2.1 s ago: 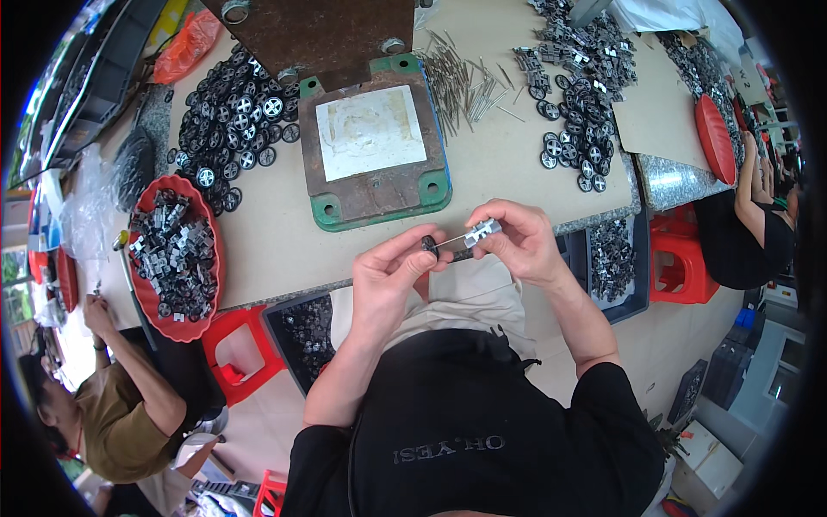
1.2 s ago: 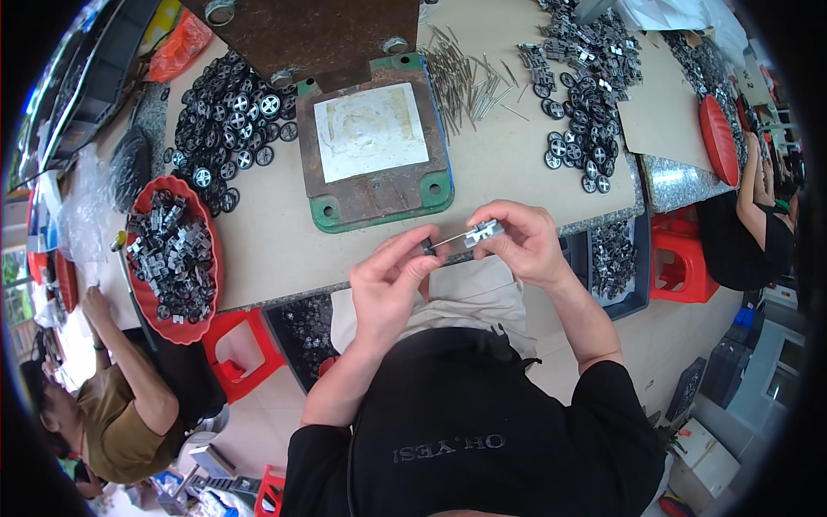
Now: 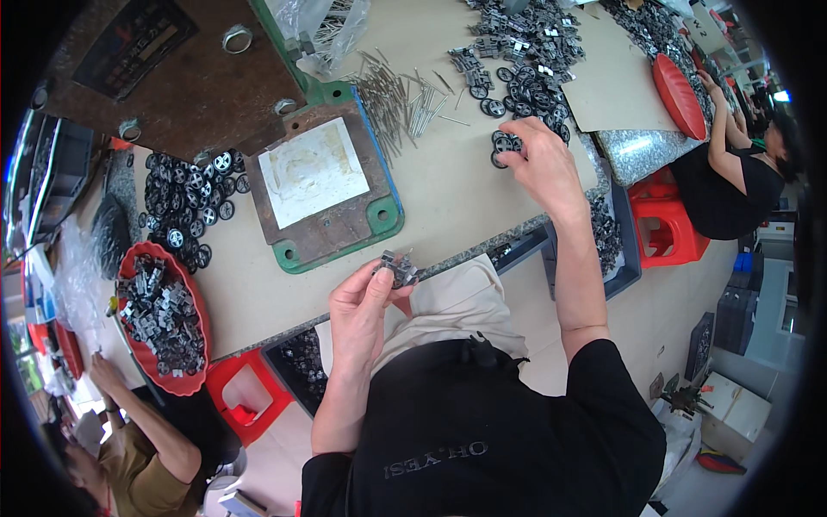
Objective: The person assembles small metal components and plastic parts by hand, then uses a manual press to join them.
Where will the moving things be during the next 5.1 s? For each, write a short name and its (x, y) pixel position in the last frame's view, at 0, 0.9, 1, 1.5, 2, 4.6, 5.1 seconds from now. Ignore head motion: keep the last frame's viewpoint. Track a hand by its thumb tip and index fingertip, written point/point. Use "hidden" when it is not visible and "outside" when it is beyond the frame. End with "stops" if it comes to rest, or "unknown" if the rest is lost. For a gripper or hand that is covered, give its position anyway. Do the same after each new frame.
grey toy chassis with metal clips: (401, 270) (406, 263) (409, 263) (413, 267) (407, 260) (273, 177) (248, 234)
black toy wheel: (384, 273) (392, 274) (392, 274) (397, 274) (389, 267) (256, 169) (235, 253)
black toy wheel: (509, 143) (455, 185) (441, 210) (427, 251) (417, 238) (276, 198) (246, 266)
left hand: (382, 274)/(392, 258) (398, 272)/(400, 255) (400, 272)/(402, 256) (406, 275)/(405, 258) (400, 270)/(398, 252) (267, 191)/(264, 177) (238, 252)/(235, 229)
right hand: (503, 154)/(503, 129) (467, 201)/(449, 178) (458, 219)/(437, 194) (442, 254)/(416, 237) (428, 253)/(418, 241) unknown

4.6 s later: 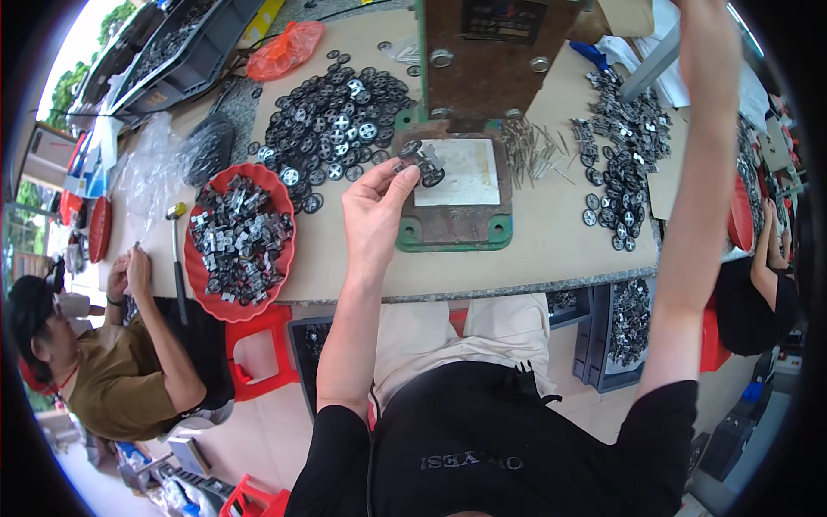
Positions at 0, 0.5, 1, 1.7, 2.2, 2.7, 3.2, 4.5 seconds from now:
grey toy chassis with metal clips: (421, 163) (393, 195) hidden hidden hidden hidden hidden hidden
black toy wheel: (410, 150) (373, 207) hidden hidden hidden hidden hidden hidden
black toy wheel: (433, 177) (405, 212) hidden hidden hidden hidden hidden hidden
black toy wheel: (313, 202) (313, 202) (313, 202) (359, 189) (428, 270) (477, 281) (482, 283) (492, 267)
left hand: (415, 171)/(411, 160) (380, 205)/(380, 187) (290, 197)/(275, 186) (360, 193)/(351, 171) (417, 273)/(422, 249) (465, 283)/(475, 259) (468, 285)/(479, 264) (479, 269)/(490, 247)

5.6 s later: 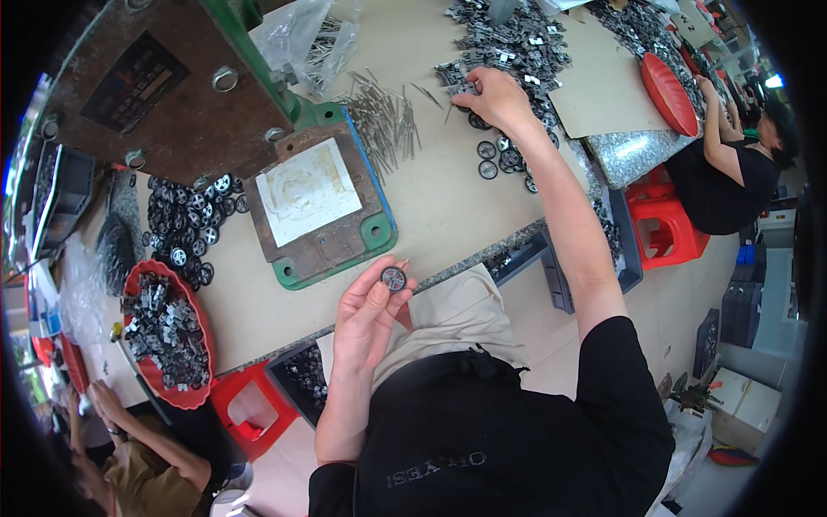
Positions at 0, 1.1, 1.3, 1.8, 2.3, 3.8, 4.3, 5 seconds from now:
thin metal axle: (402, 268) (411, 255) (407, 255) (403, 266) (424, 256) (415, 267) (419, 266) hidden
grey toy chassis with metal clips: (461, 89) (431, 222) (429, 225) (425, 243) (408, 261) (407, 273) (408, 273) (396, 268)
black toy wheel: (487, 169) (487, 169) (487, 169) (487, 169) (487, 169) (451, 200) (428, 256) (415, 256)
left hand: (381, 284)/(390, 257) (392, 278)/(384, 249) (394, 280)/(379, 251) (396, 287)/(380, 258) (395, 281)/(381, 251) stops
right hand: (460, 95)/(476, 77) (435, 234)/(421, 222) (432, 239)/(422, 225) (422, 263)/(418, 251) (415, 275)/(405, 260) (459, 212)/(449, 189) (436, 262)/(410, 244) (418, 275)/(409, 261)

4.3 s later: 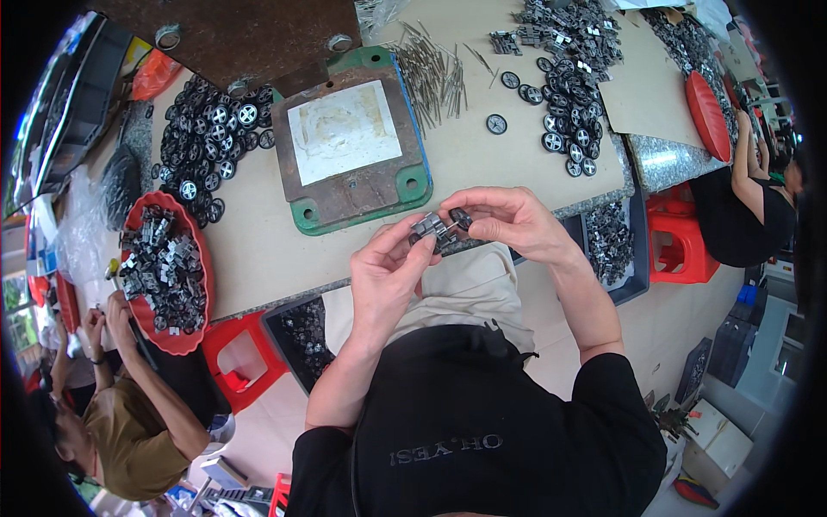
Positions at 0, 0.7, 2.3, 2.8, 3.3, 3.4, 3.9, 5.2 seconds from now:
black toy wheel: (417, 242) (412, 235) (344, 124) (338, 131) hidden hidden hidden hidden
grey toy chassis with metal clips: (437, 233) (426, 226) (329, 115) (322, 127) (125, 240) hidden hidden hidden
black toy wheel: (461, 218) (448, 216) (328, 101) (322, 115) hidden hidden hidden hidden
left hand: (429, 238)/(425, 213) (423, 238)/(418, 216) (336, 124)/(321, 120) (334, 123)/(316, 120) (139, 254)/(121, 247) (125, 281)/(104, 280) (240, 148)/(231, 143) (289, 232)/(282, 198)
right hand: (470, 226)/(445, 203) (449, 236)/(441, 220) unknown

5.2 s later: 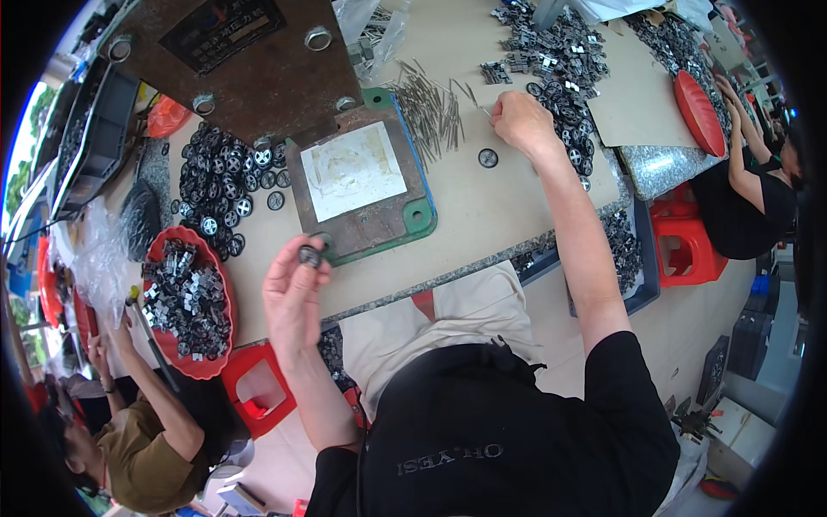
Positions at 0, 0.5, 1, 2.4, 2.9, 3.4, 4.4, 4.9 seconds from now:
black toy wheel: (310, 256) (412, 261) (422, 263) (432, 265) (422, 257) (426, 261) (432, 261) (424, 259)
thin metal axle: (486, 110) (433, 218) (421, 260) hidden (430, 247) (438, 249) (451, 245) (444, 247)
grey toy chassis with metal clips: hidden hidden hidden hidden (517, 61) (492, 142) (463, 216) (465, 220)
left hand: (310, 263)/(301, 232) (399, 273)/(403, 234) (411, 272)/(417, 236) (427, 267)/(429, 238) (412, 264)/(417, 235) (419, 268)/(423, 240) (433, 268)/(428, 242) (429, 270)/(418, 241)
right hand: (504, 119)/(504, 117) (451, 219)/(442, 207) (438, 252)/(434, 245) (439, 253)/(431, 252) (517, 58)/(511, 50) (512, 131)/(503, 130) (485, 208)/(465, 204) (470, 233)/(466, 214)

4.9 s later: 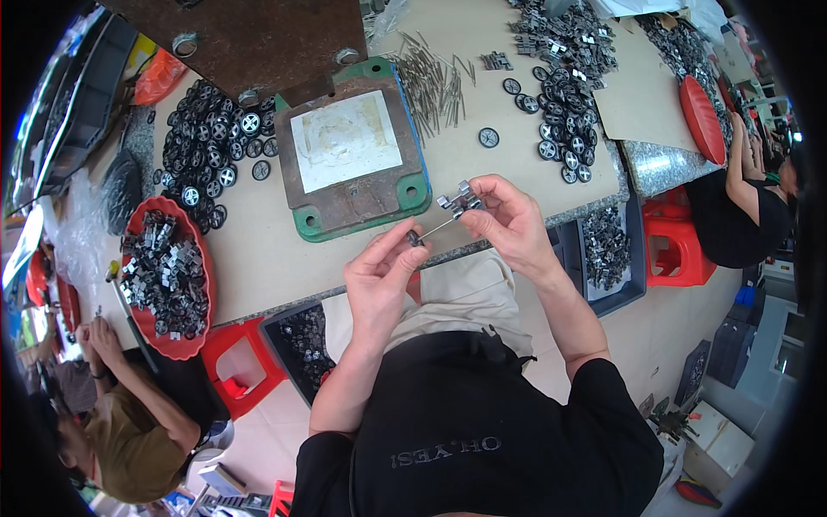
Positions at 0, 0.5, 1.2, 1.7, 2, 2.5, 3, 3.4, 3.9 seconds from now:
black toy wheel: (488, 137) (488, 137) (488, 137) (488, 137) (488, 137) (485, 149) (461, 205) (461, 213) (464, 216)
grey toy chassis with metal clips: (460, 200) (462, 203) (458, 220) (444, 237) (432, 227) (424, 229) (430, 229) stops
left hand: (420, 250)/(409, 220) (429, 255)/(420, 223) (432, 256)/(423, 223) (433, 256)/(426, 224) (418, 245)/(417, 217) (402, 241)/(412, 223) (405, 238)/(417, 221) (409, 239)/(418, 221) (414, 239)/(418, 219)
right hand: (465, 214)/(462, 194) (464, 214)/(461, 193) (458, 229)/(451, 217) (448, 241)/(443, 227) (448, 238)/(442, 220) (486, 152)/(483, 136) (466, 203)/(441, 196) (465, 227)/(441, 197) (468, 232)/(447, 202)

